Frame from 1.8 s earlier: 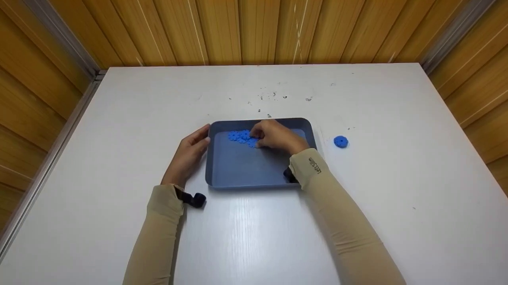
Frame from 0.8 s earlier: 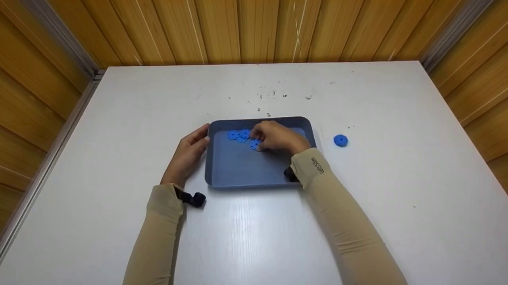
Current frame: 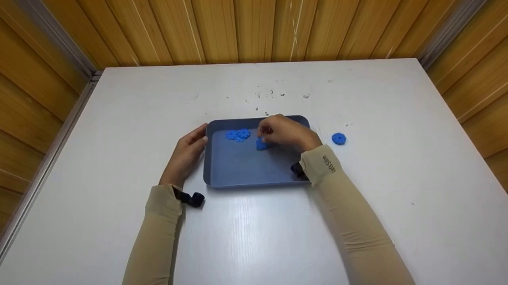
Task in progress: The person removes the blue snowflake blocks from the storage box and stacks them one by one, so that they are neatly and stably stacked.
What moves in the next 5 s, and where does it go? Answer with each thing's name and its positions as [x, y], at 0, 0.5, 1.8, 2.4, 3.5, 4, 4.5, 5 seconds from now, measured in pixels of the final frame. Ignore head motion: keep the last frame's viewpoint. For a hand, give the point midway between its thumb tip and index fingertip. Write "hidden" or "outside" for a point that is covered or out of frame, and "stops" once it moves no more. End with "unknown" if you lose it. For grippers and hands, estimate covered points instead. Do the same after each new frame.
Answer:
blue snowflake block: [261, 143] [276, 133] [323, 129] [335, 134] [339, 138] stops
right hand: [265, 142] [281, 132] [331, 128] [343, 132] [349, 136] [347, 131] [337, 122] unknown

